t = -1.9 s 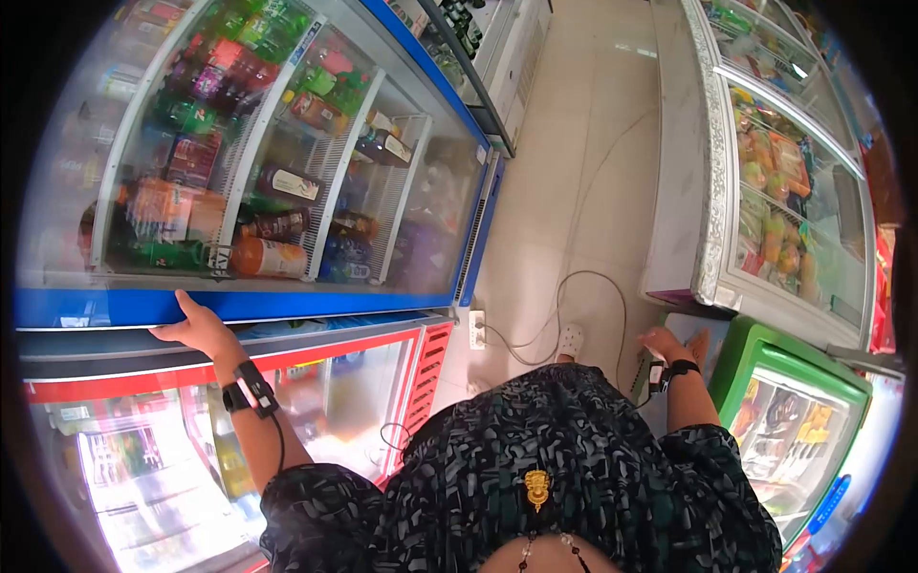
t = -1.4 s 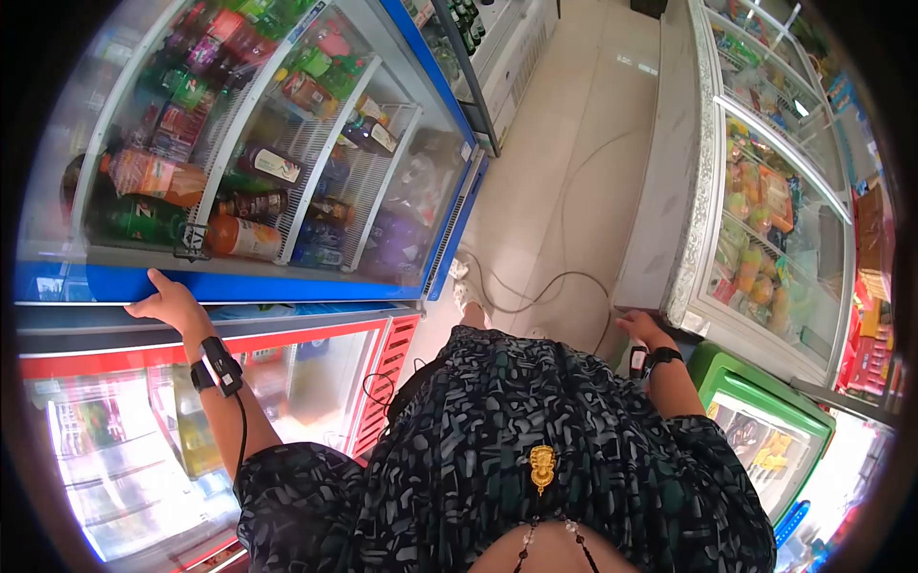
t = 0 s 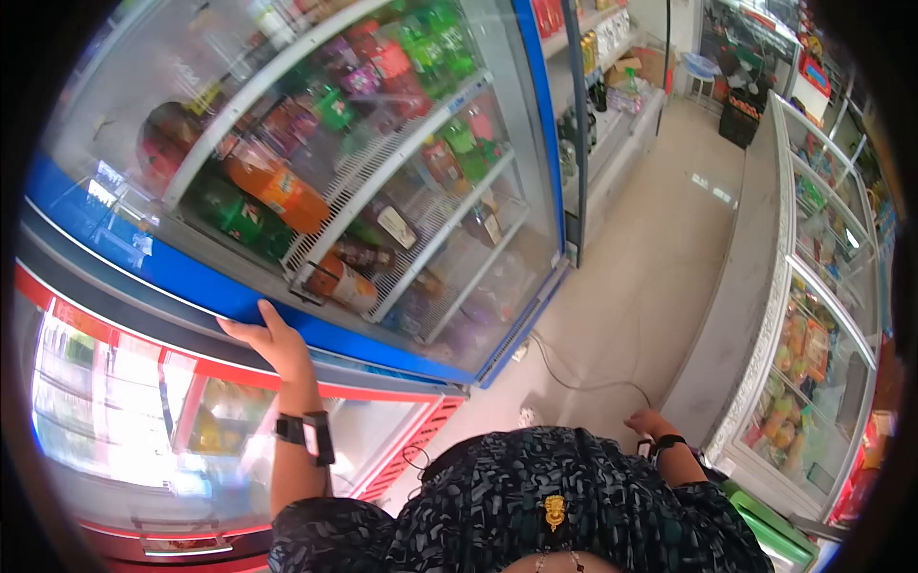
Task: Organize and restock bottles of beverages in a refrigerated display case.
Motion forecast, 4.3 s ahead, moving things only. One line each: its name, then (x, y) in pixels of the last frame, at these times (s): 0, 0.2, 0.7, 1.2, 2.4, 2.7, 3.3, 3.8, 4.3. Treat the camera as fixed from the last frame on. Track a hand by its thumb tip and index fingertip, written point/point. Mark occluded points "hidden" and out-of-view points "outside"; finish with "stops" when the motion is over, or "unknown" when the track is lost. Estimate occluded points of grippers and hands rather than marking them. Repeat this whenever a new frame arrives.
blue-framed glass fridge door: (366, 179) (329, 166) (304, 144) (323, 137) (326, 172) (395, 188) (678, 208) (689, 137) (581, 100)
left hand: (262, 297)/(222, 307) (264, 303)/(227, 308) (283, 328)/(245, 315) (284, 318)/(268, 319) (319, 367)/(298, 371) (401, 472)/(406, 458) (420, 463)/(428, 451) (341, 410)/(338, 392) (135, 190)/(92, 184)
right hand: (621, 420)/(630, 422) (628, 399)/(636, 398) (610, 418)/(596, 411) (677, 419)/(679, 416) (588, 382)/(571, 361) (509, 518)/(491, 489) (686, 426)/(695, 425) (843, 328)/(864, 296) (595, 88)/(600, 39)

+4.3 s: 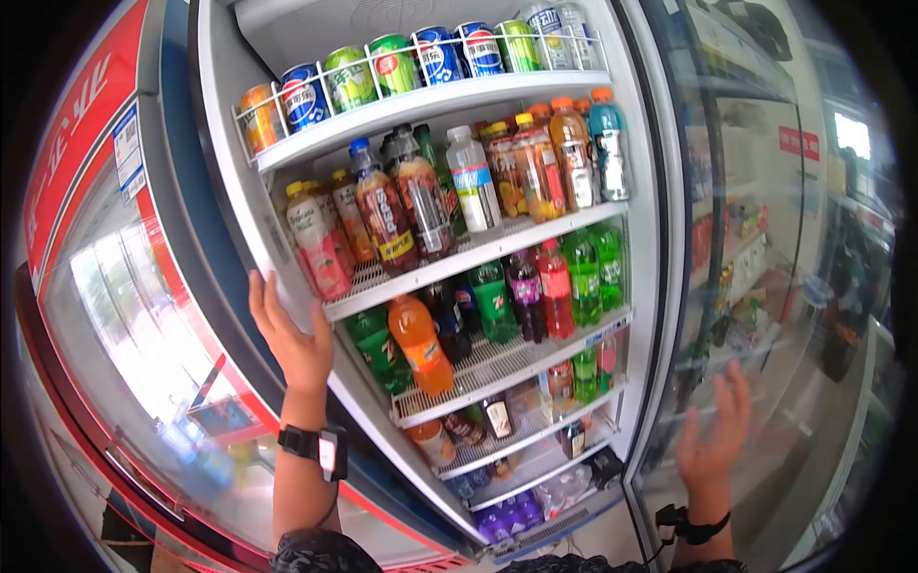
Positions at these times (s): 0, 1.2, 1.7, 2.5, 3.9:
large green 7up bottle: (493, 301) (493, 301) (493, 301) (473, 297) (379, 354)
left hand: (308, 299)/(271, 269) (319, 278)/(291, 250) stops
right hand: (698, 408)/(719, 371) (423, 372)/(443, 349) (476, 321)/(496, 298) (473, 329)/(495, 303) (390, 399)/(411, 361)

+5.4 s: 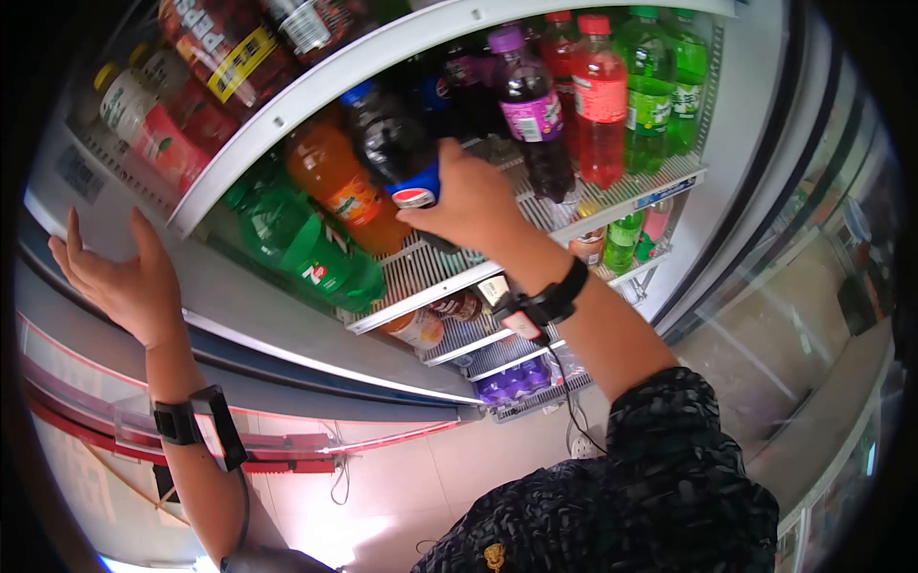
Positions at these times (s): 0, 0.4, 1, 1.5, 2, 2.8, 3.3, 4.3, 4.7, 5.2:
left hand: (137, 188)/(75, 193) (135, 187)/(77, 191) (112, 236)/(87, 198) (121, 265)/(110, 205) (110, 245)/(89, 190) (123, 198)/(81, 193) (122, 199)/(76, 186) (131, 182)/(90, 180) (122, 207)/(80, 200) (121, 208)/(79, 201)
right hand: (421, 206)/(456, 159) (422, 220)/(459, 158) (465, 155)/(453, 136) (479, 140)/(465, 108) (469, 142)/(458, 118) (582, 237)/(584, 222) (575, 245)/(576, 217) (569, 410)/(580, 377) (534, 359)/(546, 320) (513, 318)/(538, 278)

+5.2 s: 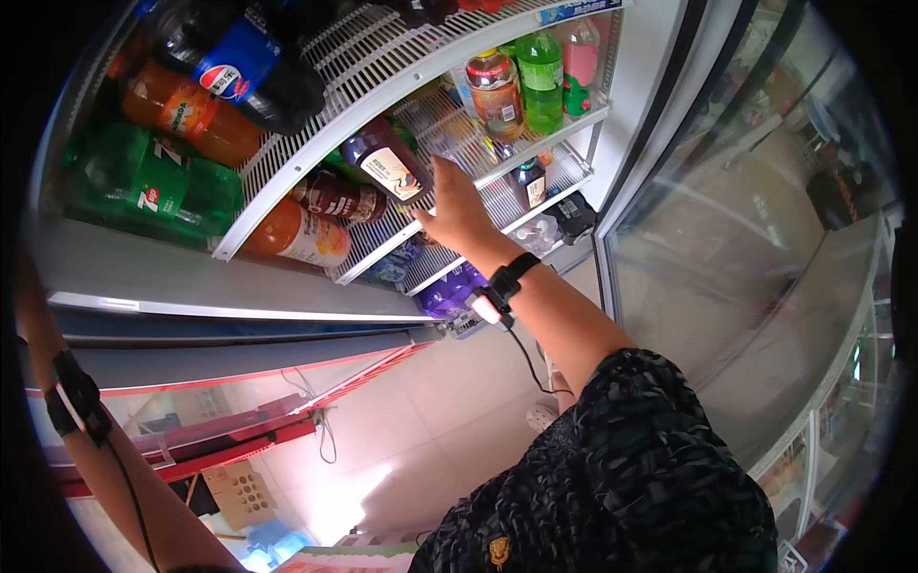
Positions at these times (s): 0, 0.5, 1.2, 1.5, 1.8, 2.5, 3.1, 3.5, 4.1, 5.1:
dark tea bottle with white label: (387, 165) (387, 165) (387, 165) (387, 165) (387, 165) (387, 165) (387, 165) (387, 157) (436, 109) (435, 117)
right hand: (417, 205)/(437, 151) (487, 210)/(477, 171) (479, 190)/(475, 175) (481, 190)/(480, 179) (481, 196)/(484, 184) (500, 205)/(489, 181) (456, 194)/(462, 157) (394, 189)/(412, 117) (433, 146)/(472, 89) (435, 150)/(459, 106)

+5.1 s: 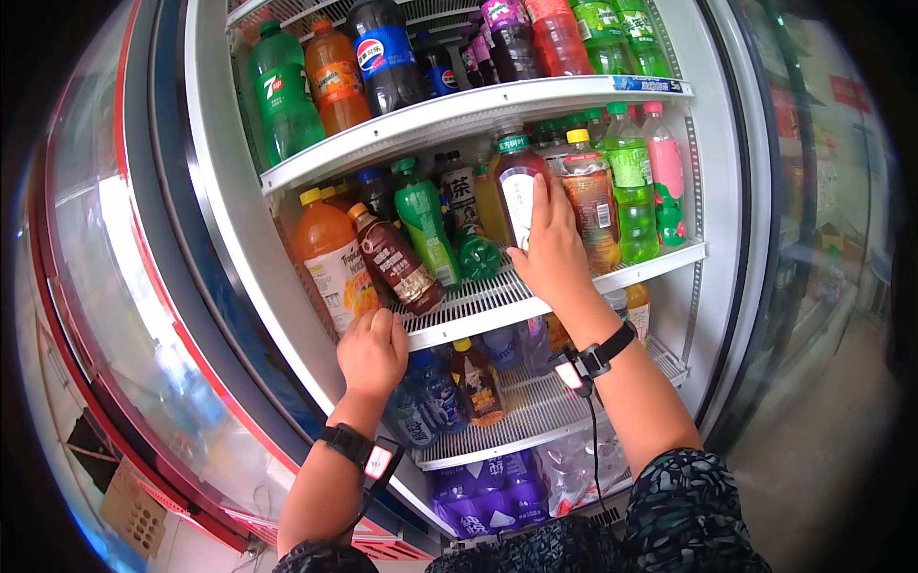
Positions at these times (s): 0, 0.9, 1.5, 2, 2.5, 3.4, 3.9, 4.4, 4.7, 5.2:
brown drink bottle with orange cap: (396, 261) (429, 235) (557, 210) stops
small green tea bottle with green cap: (425, 223) (425, 223) (425, 223) (425, 223) (425, 223) (452, 209) (439, 212) (439, 212) (439, 212) (441, 205)
right hand: (516, 244)/(546, 175) (437, 283)/(458, 245) (552, 255)/(586, 214) (554, 257)/(588, 221) (553, 256)/(585, 219) (552, 255)/(584, 219) (550, 256)/(582, 216) (440, 262)/(433, 246) (452, 265)/(449, 261) (453, 259)/(449, 253)

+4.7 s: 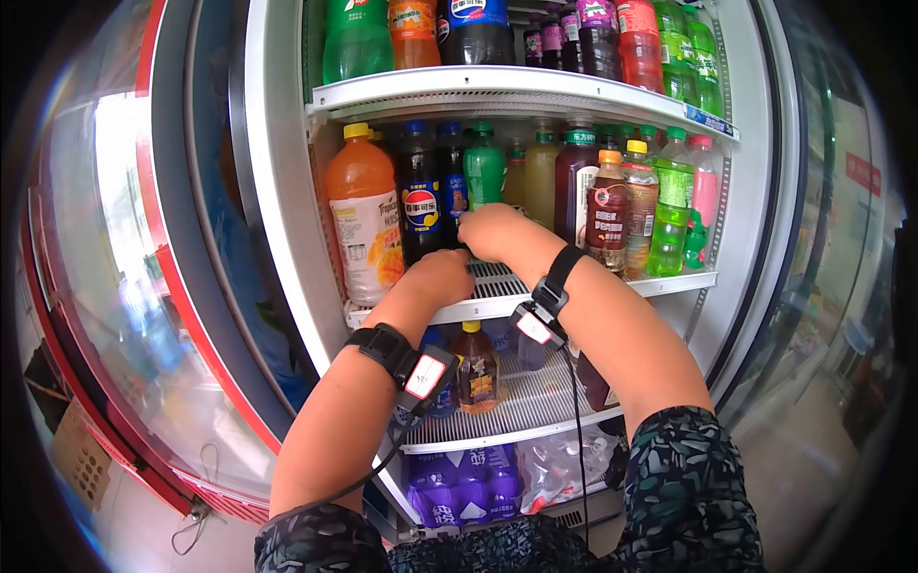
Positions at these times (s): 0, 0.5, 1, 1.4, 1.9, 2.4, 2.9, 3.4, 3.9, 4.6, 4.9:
small green tea bottle with green cap: (485, 175) (490, 176) (473, 191) (471, 191) (563, 215) (589, 380) (553, 357) (546, 353) (555, 347) (562, 358) (562, 358)
left hand: (465, 276)/(464, 256) (460, 273)/(454, 255) (465, 272)/(450, 252) (493, 267)/(444, 238) (505, 288)/(493, 225) (483, 275)/(483, 251) (478, 274)/(480, 262) (478, 276)/(479, 266) (491, 280)/(484, 265) (473, 266)/(460, 258) (434, 251)/(422, 234)
right hand: (480, 241)/(475, 237) (481, 235)/(475, 229) (470, 177)/(507, 142) (457, 210)/(466, 189) (525, 238)/(535, 196) (548, 407)/(573, 360) (535, 388)/(561, 361) (532, 397)/(559, 368) (537, 386)/(572, 360) (529, 246)/(535, 229) (448, 213)/(473, 183)

